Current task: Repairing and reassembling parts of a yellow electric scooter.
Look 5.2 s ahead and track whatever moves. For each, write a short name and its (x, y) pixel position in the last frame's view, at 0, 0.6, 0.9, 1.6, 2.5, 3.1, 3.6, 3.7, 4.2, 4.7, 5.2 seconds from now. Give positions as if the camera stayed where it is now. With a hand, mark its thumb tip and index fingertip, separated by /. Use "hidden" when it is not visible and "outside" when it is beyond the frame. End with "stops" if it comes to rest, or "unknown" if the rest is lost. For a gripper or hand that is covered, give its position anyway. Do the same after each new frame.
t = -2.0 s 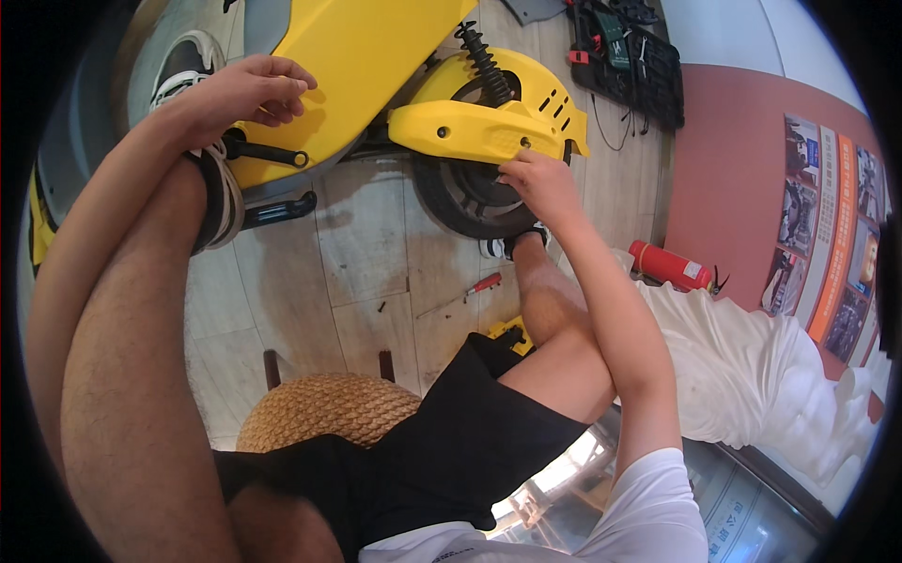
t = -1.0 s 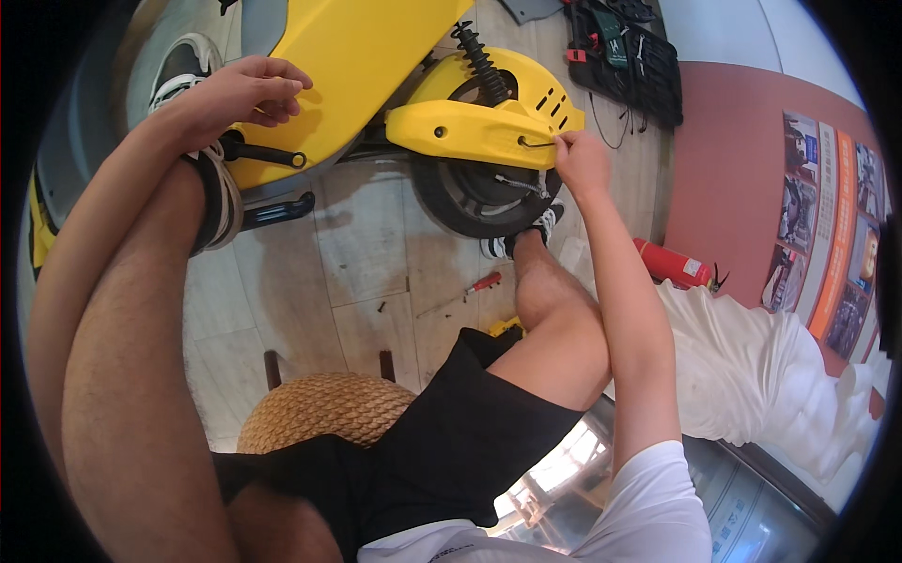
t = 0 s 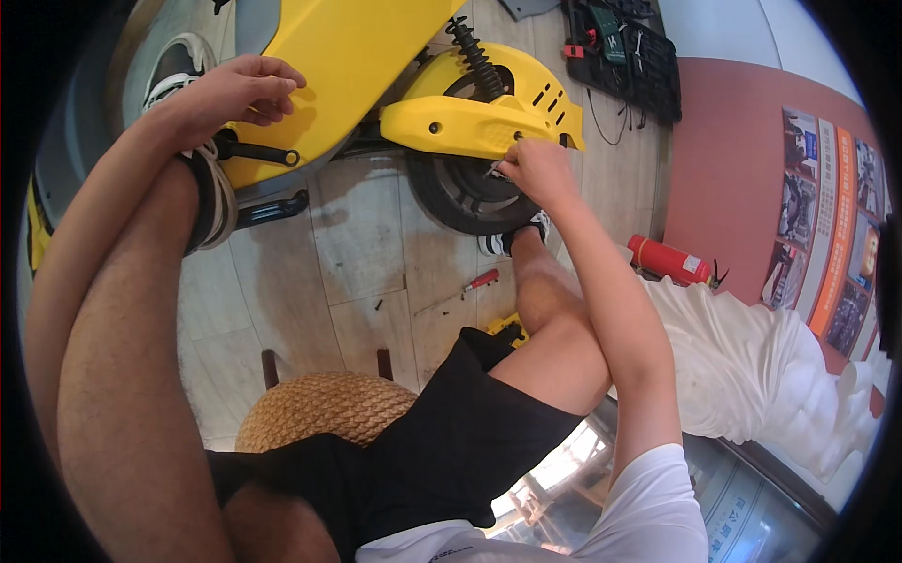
black L-shaped hex key: (507, 153) (511, 113) (531, 130) (532, 153) (499, 148) (490, 134) (546, 81) (554, 94) (619, 189) (632, 277) (597, 258)
left hand: (291, 86)/(298, 87) (292, 84)/(299, 88) (289, 84)/(296, 88) (291, 84)/(298, 87) (290, 86)/(297, 90) (291, 87)/(298, 93) (287, 74)/(300, 73) (279, 73)/(293, 71) (270, 84)/(282, 80) (173, 317)/(176, 287) (81, 447)/(87, 385)
right hand: (502, 168)/(513, 163) (501, 121)/(516, 111) (527, 108)/(547, 100) (541, 173)/(548, 173) (474, 159)/(475, 166) (480, 129)/(481, 126) (541, 74)/(542, 73) (566, 79)/(565, 79) (628, 181)/(623, 179) (638, 272)/(634, 270) (585, 328)/(589, 315)

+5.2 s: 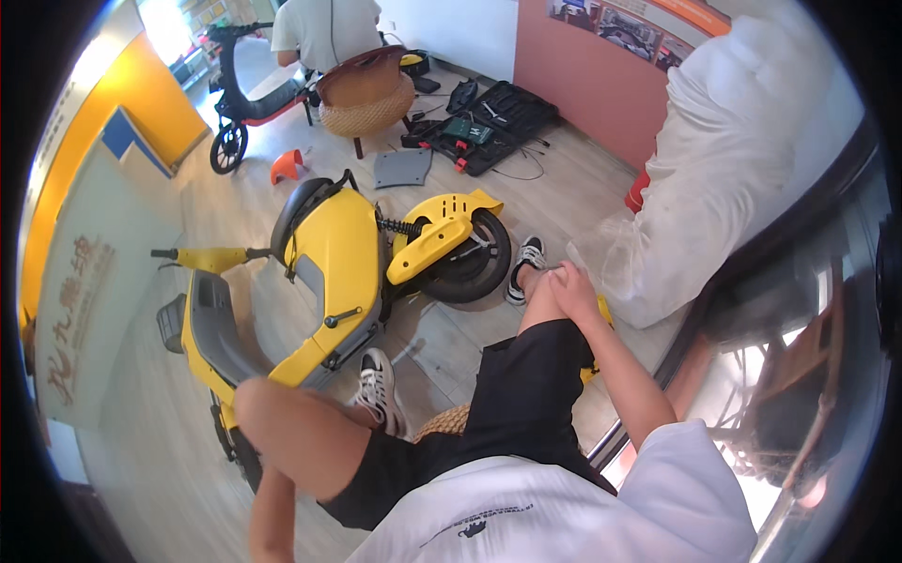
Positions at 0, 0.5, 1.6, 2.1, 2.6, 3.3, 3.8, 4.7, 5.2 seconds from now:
black L-shaped hex key: (531, 240) (510, 254) hidden hidden hidden hidden hidden hidden hidden
long dark steel hex key: hidden hidden (393, 151) (397, 153) (405, 164) (427, 193) (408, 231) (386, 351) (361, 332)
left hand: (270, 402)/(283, 381) (290, 280)/(289, 275) (356, 236)/(354, 225) (355, 233)/(355, 223) (346, 222)/(342, 207) (356, 214)/(349, 202) unknown
right hand: (551, 273)/(561, 267) (512, 245)/(517, 237) (404, 160)/(400, 158) (404, 157)/(404, 154) (400, 155)/(402, 152) (442, 192)/(444, 192) (429, 236)/(431, 231) (451, 377)/(462, 371) (476, 396)/(488, 388)

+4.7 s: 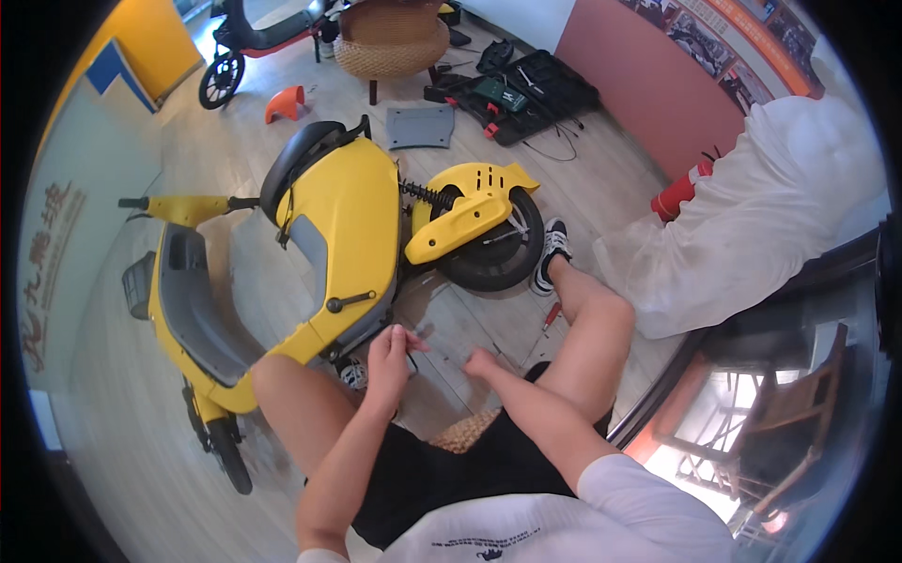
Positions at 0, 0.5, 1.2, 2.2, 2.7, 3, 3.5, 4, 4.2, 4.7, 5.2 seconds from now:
long dark steel hex key: (411, 360) (394, 347) (416, 330) (451, 310) (514, 301) (502, 280) (484, 251) (492, 246) (510, 213) (475, 196) (511, 185)
left hand: (398, 326)/(416, 344) (392, 336)/(412, 363) (409, 327)/(416, 338) (468, 319)/(444, 321) (517, 313)/(506, 313) (540, 287)/(533, 294) (467, 228)/(467, 238) (483, 218)/(484, 223) (494, 183)/(496, 189) (457, 169)/(459, 173) (414, 223)/(413, 226)
right hand: (456, 370)/(467, 363) (472, 386)/(485, 378) (429, 336)/(427, 337) (446, 333)/(422, 321) (470, 356)/(441, 331) (490, 311)/(472, 314) (491, 272)/(487, 290) (499, 253)/(504, 272) (520, 220)/(524, 238) (481, 208)/(487, 215) (518, 187)/(521, 187)

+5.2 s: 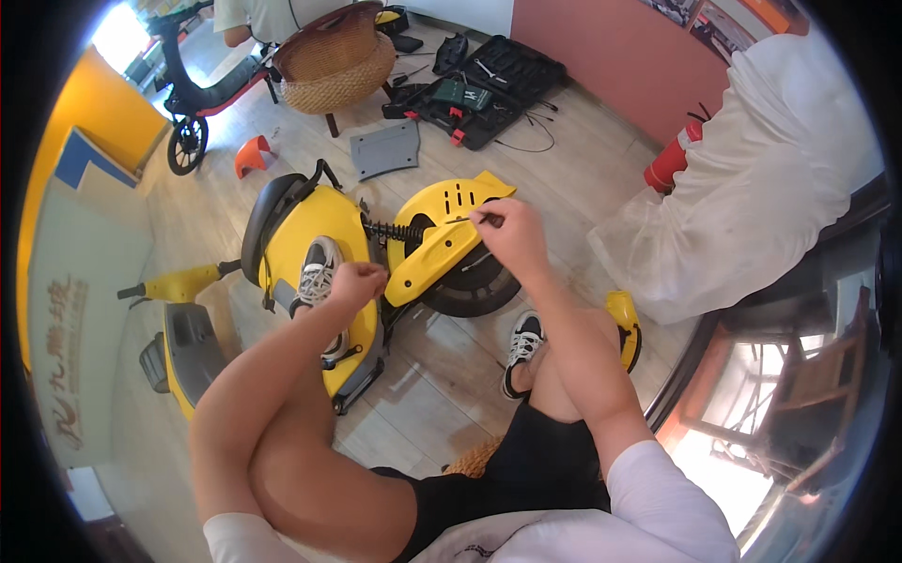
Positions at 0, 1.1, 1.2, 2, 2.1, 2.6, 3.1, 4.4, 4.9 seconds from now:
left hand: (384, 271)/(384, 272) (454, 224)/(452, 220) (454, 224)/(452, 219) (452, 225)/(448, 221) (453, 225)/(450, 220) (448, 224)/(455, 217) (397, 214)/(407, 214) (334, 278)/(334, 278) (333, 278)/(331, 277)
right hand: (476, 217)/(481, 215) (425, 328)/(429, 333) (426, 330)/(429, 335) (425, 338)/(429, 342) (424, 338)/(427, 342) (423, 335)/(427, 340) (432, 302)/(441, 306) (473, 207)/(473, 202) (477, 211)/(477, 205)

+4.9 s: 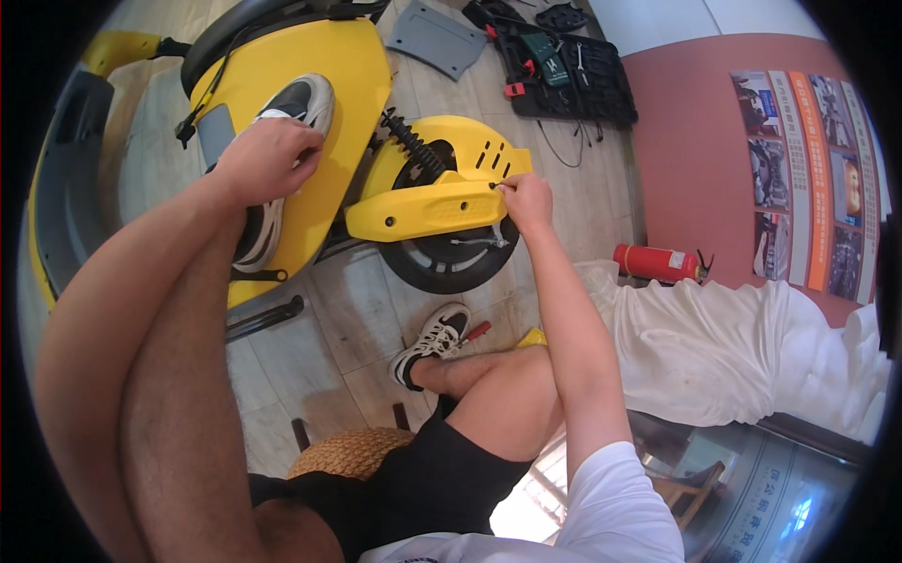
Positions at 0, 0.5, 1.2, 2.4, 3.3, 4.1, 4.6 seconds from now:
long dark steel hex key: (500, 184) (500, 183) (501, 183) (482, 209) (509, 182) (505, 180) (503, 187)
right hand: (502, 188)/(504, 182) (502, 188)/(503, 184) (505, 187)/(501, 182) (490, 187)/(491, 182) (526, 176)/(534, 165) (521, 172)/(520, 165) (511, 190)/(506, 183)

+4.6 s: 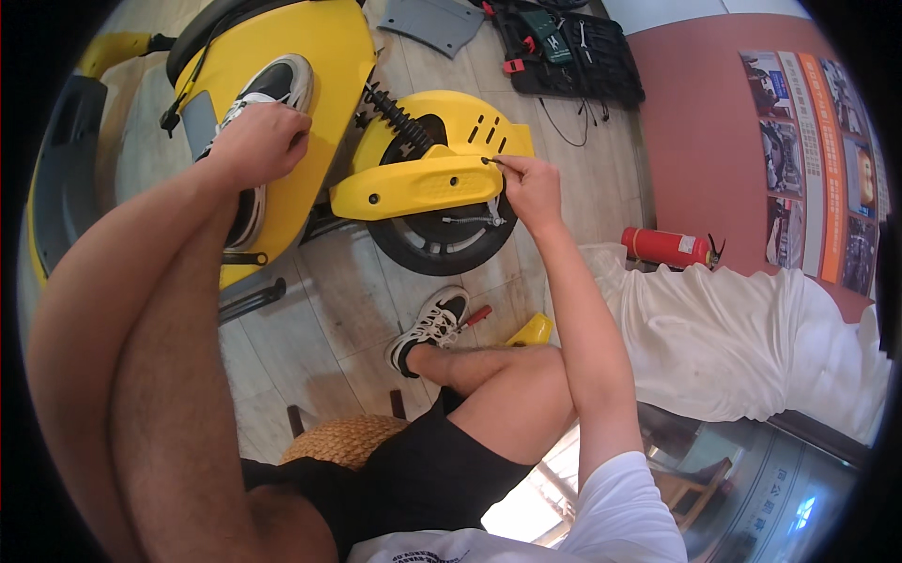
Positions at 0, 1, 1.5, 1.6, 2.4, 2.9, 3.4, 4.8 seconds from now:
right hand: (505, 165)/(500, 157) (510, 169)/(509, 161) (510, 158)/(507, 148) (509, 152)/(507, 143) (525, 153)/(527, 149) (509, 151)/(505, 155) (503, 151)/(501, 157) (495, 156)/(491, 160)

